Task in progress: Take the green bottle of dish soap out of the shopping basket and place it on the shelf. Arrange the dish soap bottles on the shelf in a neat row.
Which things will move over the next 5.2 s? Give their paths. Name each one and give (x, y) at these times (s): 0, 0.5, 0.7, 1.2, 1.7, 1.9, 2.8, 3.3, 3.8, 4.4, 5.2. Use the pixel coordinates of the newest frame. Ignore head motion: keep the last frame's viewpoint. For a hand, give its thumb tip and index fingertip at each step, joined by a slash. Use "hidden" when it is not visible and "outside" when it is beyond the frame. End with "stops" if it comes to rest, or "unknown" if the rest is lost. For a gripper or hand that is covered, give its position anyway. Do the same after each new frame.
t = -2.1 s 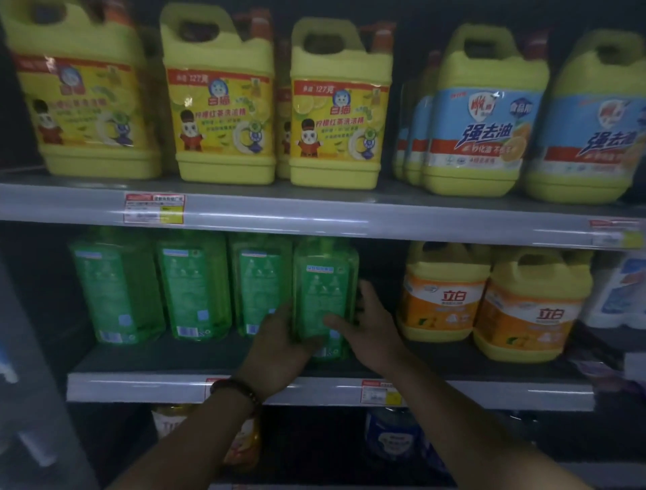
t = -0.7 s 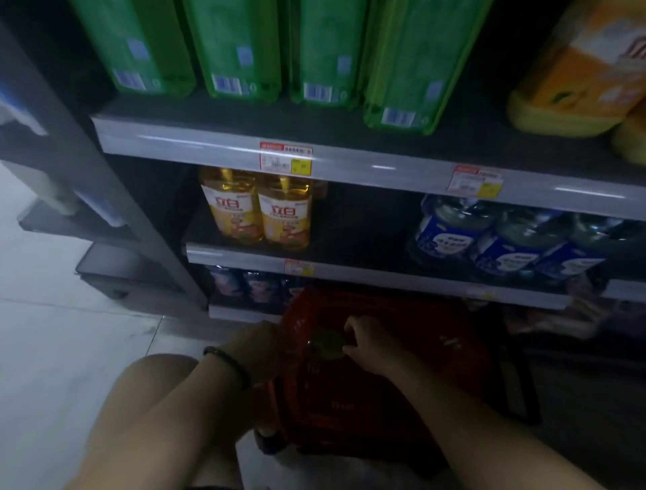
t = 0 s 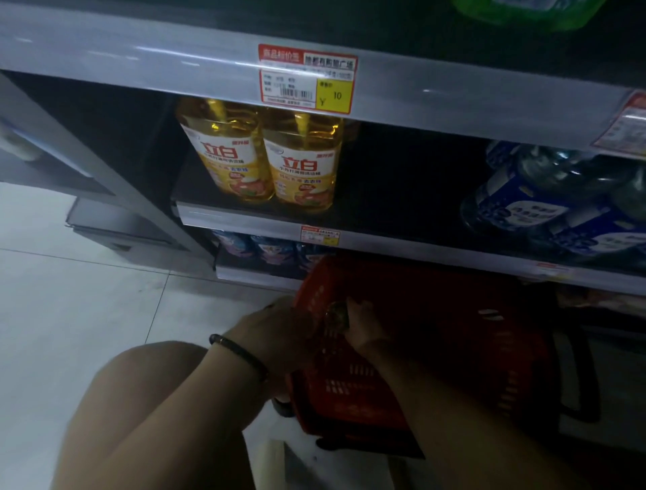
green dish soap bottle: (352, 326) (351, 321) (362, 333) outside hidden hidden outside outside outside stops

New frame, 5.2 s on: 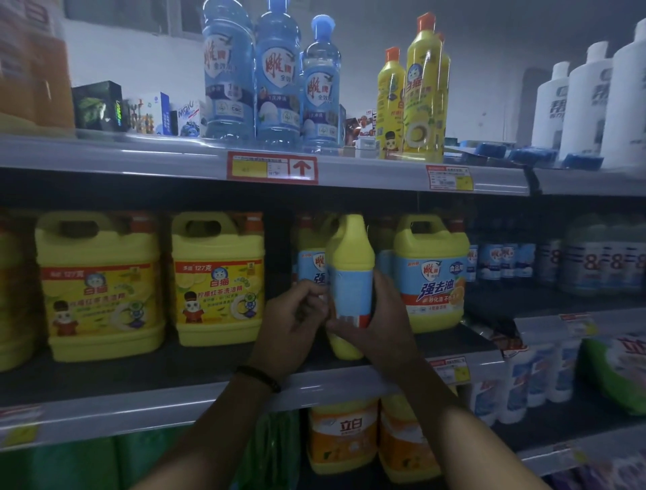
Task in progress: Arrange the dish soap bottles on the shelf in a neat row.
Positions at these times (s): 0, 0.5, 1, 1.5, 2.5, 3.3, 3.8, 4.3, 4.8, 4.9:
yellow jug with blue label: (350, 288) (339, 280) (338, 275) (338, 273) (341, 273) stops
yellow jug with blue label: (430, 275) (430, 275) (430, 275) (430, 273) (433, 280) (415, 273) stops
left hand: (321, 305)/(328, 299) (334, 313)/(307, 269) (326, 319)/(302, 263) (342, 316)/(308, 260) (349, 324)/(312, 263) (341, 317)/(312, 264) (351, 317)/(319, 265) (297, 322)/(289, 299) (178, 316)/(174, 297) (180, 317)/(177, 293)
right hand: (327, 317)/(359, 269) (358, 303)/(374, 265) (365, 292)/(375, 265) (415, 290)/(428, 274) (420, 296)/(457, 285) (387, 302)/(437, 287) (401, 300)/(445, 272) (399, 295)/(416, 286) (236, 300)/(262, 282) (232, 306)/(268, 281)

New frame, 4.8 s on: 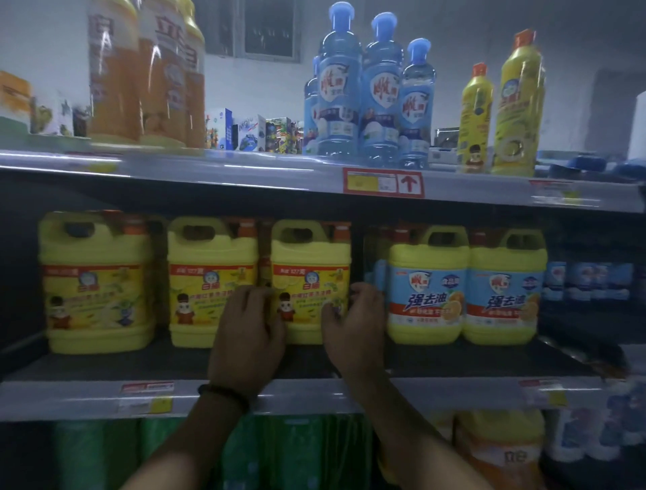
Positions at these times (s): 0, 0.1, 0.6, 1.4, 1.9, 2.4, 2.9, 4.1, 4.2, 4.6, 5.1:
yellow jug with cartoon label: (211, 282) (211, 282) (211, 282) (211, 282) (211, 282) (211, 282) (216, 281) (206, 294) (205, 293) (210, 285) (210, 281)
left hand: (278, 314)/(274, 297) (279, 315)/(277, 293) (306, 327)/(289, 281) (297, 318)/(287, 284) (280, 318)/(276, 293) (274, 315)/(283, 308) (183, 313)/(163, 287) (161, 324)/(185, 292) (163, 331)/(184, 290) (171, 341)/(177, 296) (182, 340)/(187, 312)
right hand: (327, 303)/(349, 288) (321, 309)/(351, 287) (345, 290)/(336, 303) (302, 317)/(350, 273) (313, 319)/(345, 296) (315, 316)/(352, 294) (226, 313)/(250, 290) (159, 334)/(194, 320) (167, 337)/(199, 310) (221, 328)/(229, 289) (208, 331)/(224, 283)

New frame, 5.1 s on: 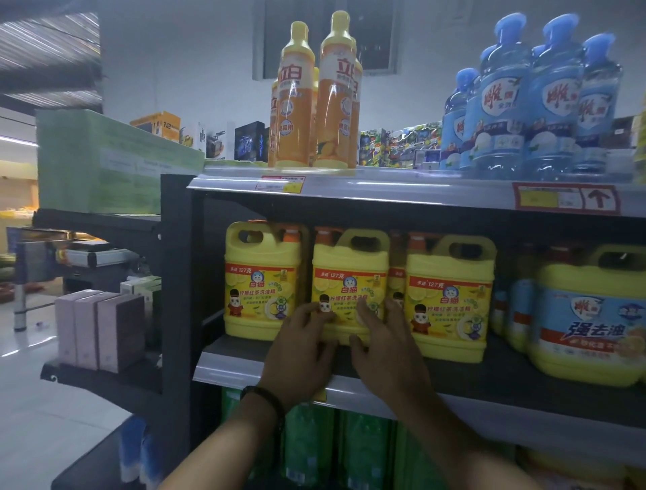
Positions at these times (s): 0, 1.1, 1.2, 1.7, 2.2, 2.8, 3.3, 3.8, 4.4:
yellow jug with cartoon label: (448, 297) (448, 297) (448, 297) (448, 297) (448, 297) (448, 297) (448, 297) (449, 297) (429, 295)
yellow jug with cartoon label: (262, 282) (264, 281) (265, 281) (268, 279) stops
left hand: (330, 339)/(332, 313) (283, 299)/(234, 285) (282, 299)/(236, 289) (260, 297)/(250, 306) (259, 316)/(264, 295) (289, 304)/(257, 261) (303, 303)/(256, 265) (326, 301)/(267, 265) (370, 321)/(345, 272)
right hand: (351, 333)/(364, 290) (314, 339)/(322, 302) (289, 338)/(298, 299) (245, 336)/(273, 288) (264, 319)/(280, 294) (345, 329)/(361, 280) (347, 335)/(359, 280) (425, 318)/(444, 292) (433, 324)/(487, 272)

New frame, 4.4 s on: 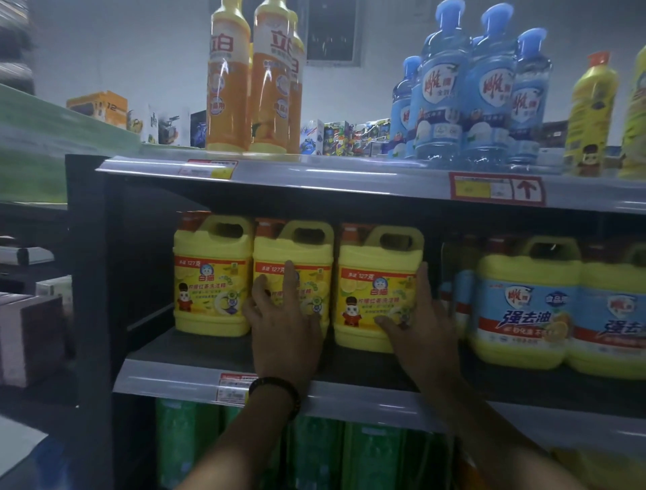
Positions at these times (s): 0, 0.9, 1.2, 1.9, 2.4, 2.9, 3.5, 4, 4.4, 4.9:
yellow jug with cartoon label: (378, 288) (365, 279) stops
yellow jug with orange label: hidden outside outside outside outside outside (599, 486) (579, 474) stops
left hand: (316, 317)/(288, 267) (421, 364)/(413, 336) outside outside/(608, 473) outside outside outside/(596, 479) outside/(586, 461) outside outside/(500, 450)
right hand: (378, 318)/(429, 263) (531, 388)/(529, 370) outside outside outside outside outside outside outside outside/(532, 468)

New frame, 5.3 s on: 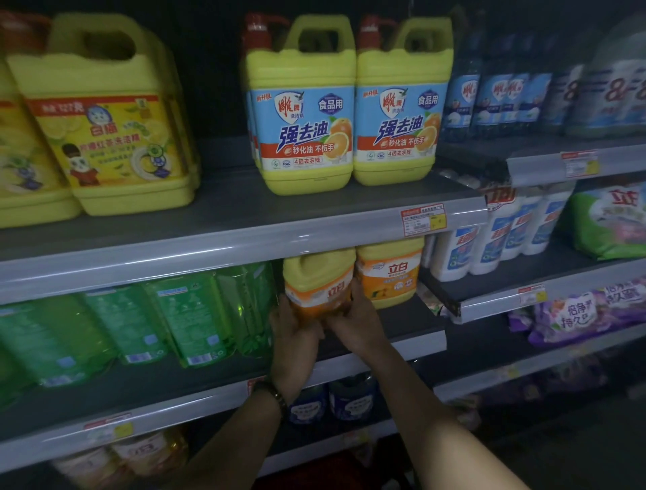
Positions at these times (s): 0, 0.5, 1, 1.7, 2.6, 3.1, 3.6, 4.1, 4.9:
green dish soap bottle: (53, 340) (53, 340) (53, 340) (53, 340) (53, 340) (53, 340) outside outside outside
yellow jug with orange label: (319, 284) (319, 295) (324, 297) (322, 289) (322, 298) stops
left hand: (318, 329)/(310, 295) (316, 334)/(309, 305) (313, 320)/(308, 300) (330, 324)/(316, 284) (215, 384)/(220, 361) outside outside outside outside
right hand: (314, 324)/(336, 277) (305, 316)/(326, 281) (323, 322)/(344, 287) (341, 314)/(343, 281) (257, 358)/(256, 338) (37, 435)/(49, 397) outside/(6, 364) outside outside

